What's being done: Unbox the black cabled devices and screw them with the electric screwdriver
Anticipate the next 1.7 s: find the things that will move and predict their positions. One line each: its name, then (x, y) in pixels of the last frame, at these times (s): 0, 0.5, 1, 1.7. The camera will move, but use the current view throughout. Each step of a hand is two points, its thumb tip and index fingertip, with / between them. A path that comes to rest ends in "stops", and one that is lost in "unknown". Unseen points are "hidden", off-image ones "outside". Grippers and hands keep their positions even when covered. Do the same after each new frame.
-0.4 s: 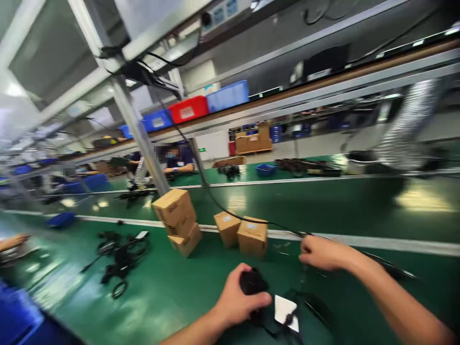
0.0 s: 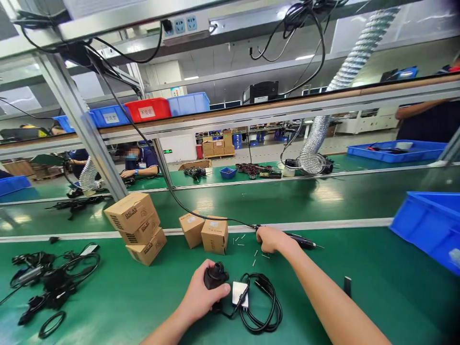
left hand: (231, 287)/(218, 279) (232, 297)/(219, 270) (223, 298)/(220, 286) (221, 292)/(218, 274)
right hand: (263, 250)/(262, 246) (205, 260)/(217, 267) unknown

